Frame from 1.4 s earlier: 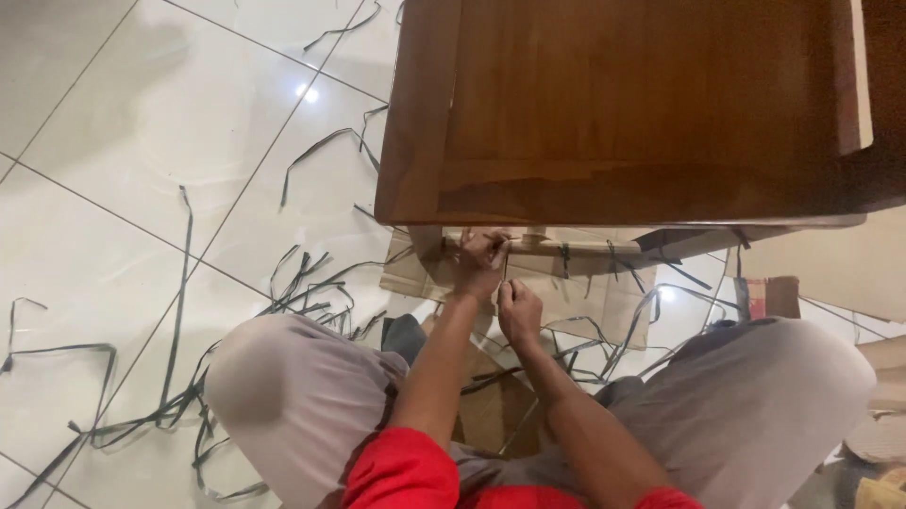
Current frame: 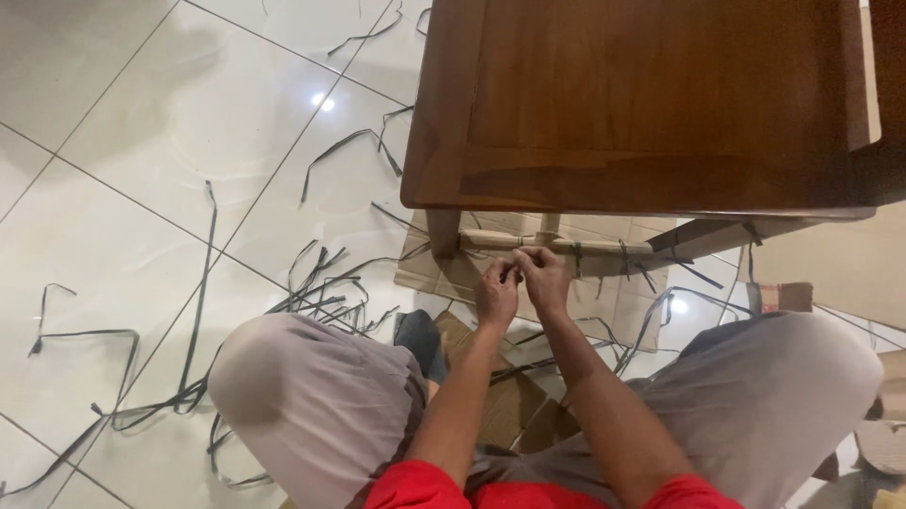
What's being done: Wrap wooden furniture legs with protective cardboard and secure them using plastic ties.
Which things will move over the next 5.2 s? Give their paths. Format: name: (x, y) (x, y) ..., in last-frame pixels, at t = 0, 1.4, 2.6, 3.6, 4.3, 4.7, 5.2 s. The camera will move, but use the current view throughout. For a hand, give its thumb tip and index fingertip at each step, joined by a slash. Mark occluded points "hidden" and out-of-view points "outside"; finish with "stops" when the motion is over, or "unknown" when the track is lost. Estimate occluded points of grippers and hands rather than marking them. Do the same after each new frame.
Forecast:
left hand: (515, 270)/(519, 271) (512, 244)/(510, 248) (510, 259)/(518, 241) (494, 219)/(491, 232) (513, 224)/(513, 219) (495, 215)/(504, 223) (506, 222)/(509, 239)
right hand: (513, 253)/(518, 250) (514, 259)/(510, 253) (516, 257)/(512, 258) (520, 267)/(523, 273) (533, 244)/(526, 252) (523, 255)/(526, 259) (522, 243)/(521, 242)

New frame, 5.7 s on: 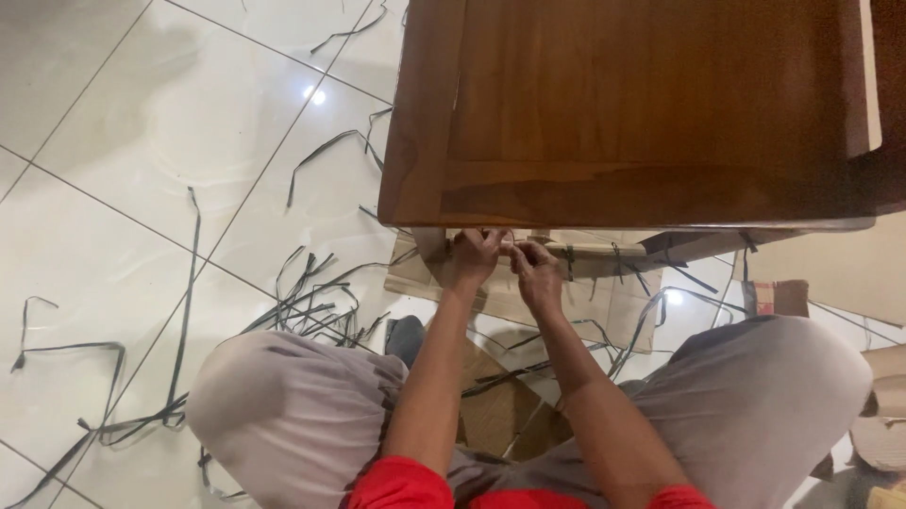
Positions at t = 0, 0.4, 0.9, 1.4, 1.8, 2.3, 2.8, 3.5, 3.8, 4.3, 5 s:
left hand: (501, 232)/(500, 246) (514, 246)/(514, 242) (511, 245)/(510, 246) (508, 243)/(510, 241) (510, 242)/(511, 240) (512, 249)/(515, 243) (513, 246)/(512, 247) (498, 236)/(498, 240) (499, 236)/(499, 239) (498, 235)/(500, 236) (479, 240)/(478, 235)
right hand: (511, 248)/(508, 248) (515, 242)/(518, 247) (516, 244)/(524, 246) (517, 245)/(516, 244) (513, 246)/(510, 249) (519, 243)/(519, 248) (519, 244)/(519, 246) (519, 266)/(520, 273) (520, 256)/(519, 259) (514, 269)/(508, 279) (494, 309)/(496, 311)

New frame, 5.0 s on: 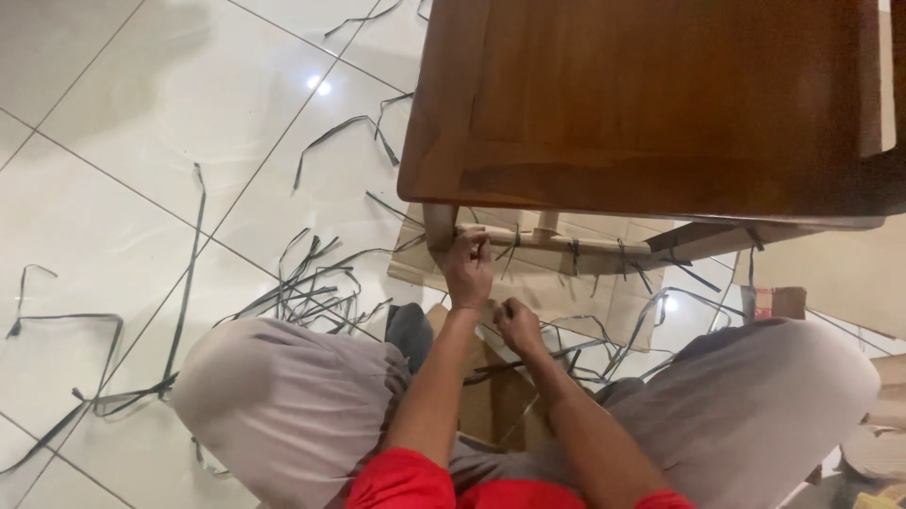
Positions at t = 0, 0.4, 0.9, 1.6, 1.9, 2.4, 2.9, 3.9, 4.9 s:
black plastic tie: hidden hidden (359, 309) (453, 272) (443, 282) (449, 281) (457, 275) (490, 290) (497, 298)
left hand: (489, 240)/(487, 235) (434, 273)/(435, 267) (380, 307)/(385, 308) (442, 249)/(435, 239) (450, 239)/(441, 230) (416, 239)/(409, 238) (400, 244)/(393, 242) (496, 267)/(489, 270) (478, 308)/(476, 310)
right hand: (497, 310)/(499, 312) (485, 314)/(485, 313) (472, 317)/(477, 326) (472, 272)/(467, 274) (456, 280)/(454, 282) (486, 280)/(483, 291) (506, 285)/(505, 289) (495, 290)/(491, 297) (534, 274)/(530, 271)

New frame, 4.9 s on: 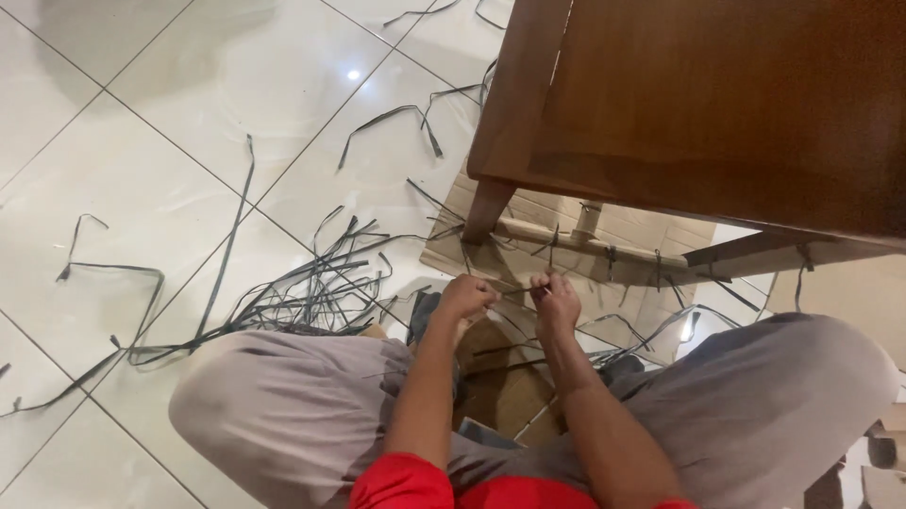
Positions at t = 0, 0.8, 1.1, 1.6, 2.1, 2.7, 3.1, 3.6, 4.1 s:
black plastic tie: (512, 291) (508, 261) (517, 257) (518, 262) (512, 259) (517, 232) (517, 224) (528, 236) (522, 259)
left hand: (493, 299)/(490, 302) (505, 245)/(507, 222) (507, 243)/(511, 230) (513, 218)/(512, 231) (513, 235)/(512, 239) (521, 231)/(517, 237) (522, 235)/(515, 237) stops
right hand: (552, 270)/(547, 267) (517, 263)/(509, 266) (515, 260)/(507, 264) (516, 261)/(509, 266) (506, 264)/(501, 279) (523, 227)/(518, 234) (521, 207)/(536, 214) (539, 210)/(545, 215) (523, 269)/(524, 260)

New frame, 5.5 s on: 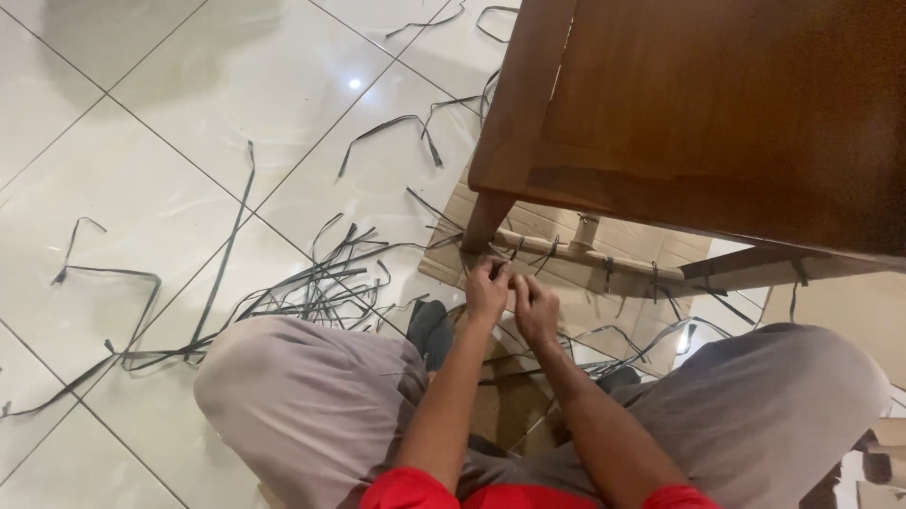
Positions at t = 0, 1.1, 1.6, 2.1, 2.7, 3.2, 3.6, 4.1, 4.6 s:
left hand: (509, 264)/(509, 266) (510, 276)/(507, 275) (505, 261)/(504, 265) (503, 251)/(502, 258) (512, 250)/(512, 252) (516, 237)/(514, 246) (512, 244)/(514, 245) (509, 259)/(513, 243) (504, 240)/(499, 244)
right hand: (517, 279)/(514, 285) (525, 247)/(524, 248) (514, 259)/(513, 255) (522, 266)/(511, 252) (511, 260)/(513, 252) (519, 254)/(514, 255) (516, 257)/(511, 263) (517, 254)/(514, 261) (524, 258)/(520, 257)

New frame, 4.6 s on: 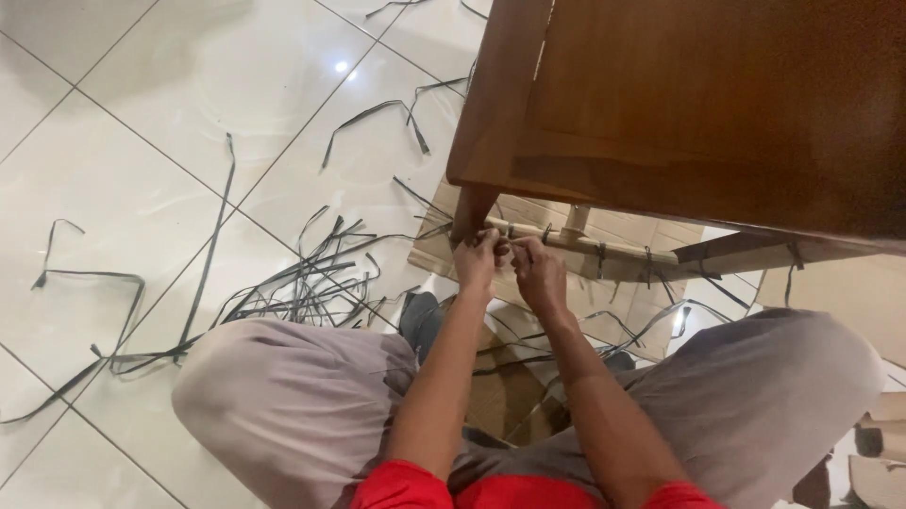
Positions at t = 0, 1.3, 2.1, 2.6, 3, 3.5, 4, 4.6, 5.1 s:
left hand: (497, 232)/(493, 236) (511, 220)/(513, 221) (511, 222)/(514, 222) (517, 220)/(518, 222) (516, 225)/(519, 231) (507, 234)/(510, 241) (513, 238)/(520, 221) (513, 234)/(514, 236) (511, 236)/(511, 236)
right hand: (518, 250)/(514, 249) (512, 259)/(507, 255) (515, 251)/(509, 253) (517, 257)/(515, 252) (524, 252)/(525, 245) (521, 238)/(516, 230) (518, 232)/(518, 235) (512, 233)/(519, 239) (515, 233)/(526, 233)

